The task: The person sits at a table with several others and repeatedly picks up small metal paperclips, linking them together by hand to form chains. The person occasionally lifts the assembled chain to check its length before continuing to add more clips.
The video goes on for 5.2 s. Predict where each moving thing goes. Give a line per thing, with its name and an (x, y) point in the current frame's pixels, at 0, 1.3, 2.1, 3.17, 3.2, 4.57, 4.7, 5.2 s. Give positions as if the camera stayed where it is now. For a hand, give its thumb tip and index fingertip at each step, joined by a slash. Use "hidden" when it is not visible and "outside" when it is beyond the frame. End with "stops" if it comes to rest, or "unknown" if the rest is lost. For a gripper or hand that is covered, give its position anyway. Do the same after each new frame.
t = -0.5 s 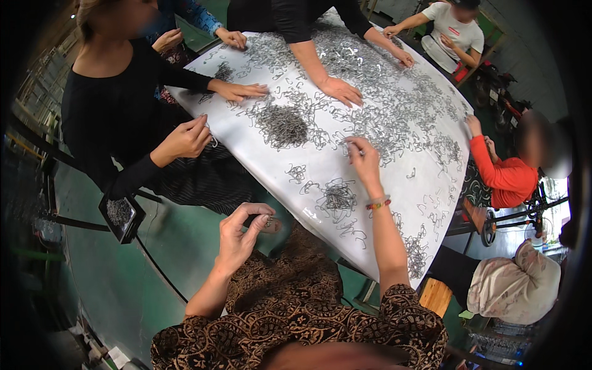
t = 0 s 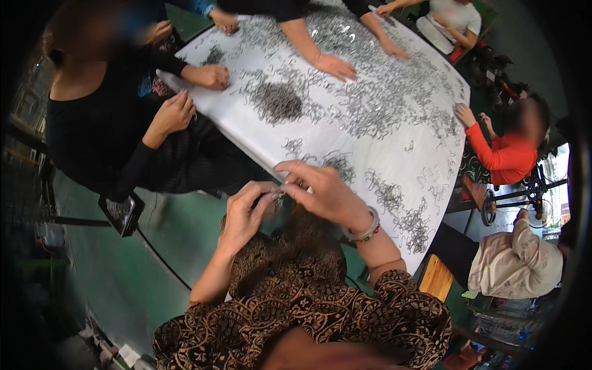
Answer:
linked metal clip chain: (278, 200) (272, 207) (267, 187) (284, 186) (283, 186) (279, 206) (266, 211) (259, 176)
small metal clip: hidden hidden hidden hidden hidden (283, 149) (281, 174) (262, 164)
left hand: (273, 192)/(275, 187) (259, 122)/(258, 122) (264, 188)/(263, 185) (279, 187)/(277, 181) (278, 189)/(277, 182) (274, 155)/(276, 153) (276, 180)/(275, 175) (251, 168)/(251, 163)
right hand: (286, 188)/(279, 169) (274, 200)/(274, 194) (301, 171)/(301, 154) (288, 182)/(292, 168) (288, 183)/(293, 169) (282, 196)/(287, 185) (282, 187)/(286, 173) (268, 175)/(271, 158)

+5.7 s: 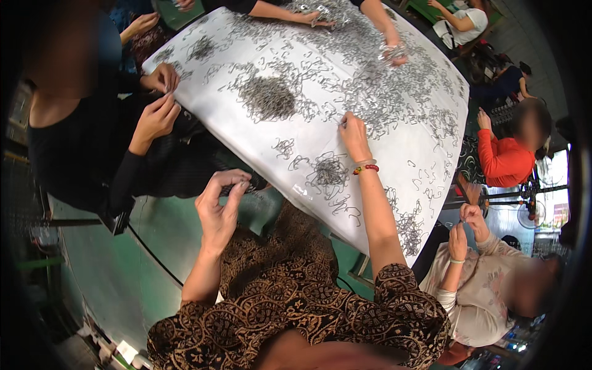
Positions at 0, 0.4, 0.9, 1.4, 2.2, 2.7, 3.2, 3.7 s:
linked metal clip chain: (250, 185) (251, 191) (263, 192) (251, 204) (236, 203) (249, 179) (183, 206) (108, 269)
small metal clip: (341, 124) (318, 147) (263, 187) hidden hidden hidden hidden hidden
small metal clip: hidden hidden hidden (253, 116) (247, 120) (245, 169) hidden hidden
left hand: (243, 180)/(241, 179) (244, 183)/(243, 179) (260, 197)/(258, 188) (251, 116)/(249, 115) (245, 117)/(246, 118) (241, 173)/(237, 167) (142, 145)/(143, 137) (42, 233)/(37, 226)
right hand: (342, 125)/(345, 118) (324, 149)/(327, 131) (268, 191)/(268, 174) (256, 207)/(258, 194) (245, 206)/(243, 191) (250, 180)/(257, 160) (290, 122)/(288, 106) (214, 155)/(211, 156)

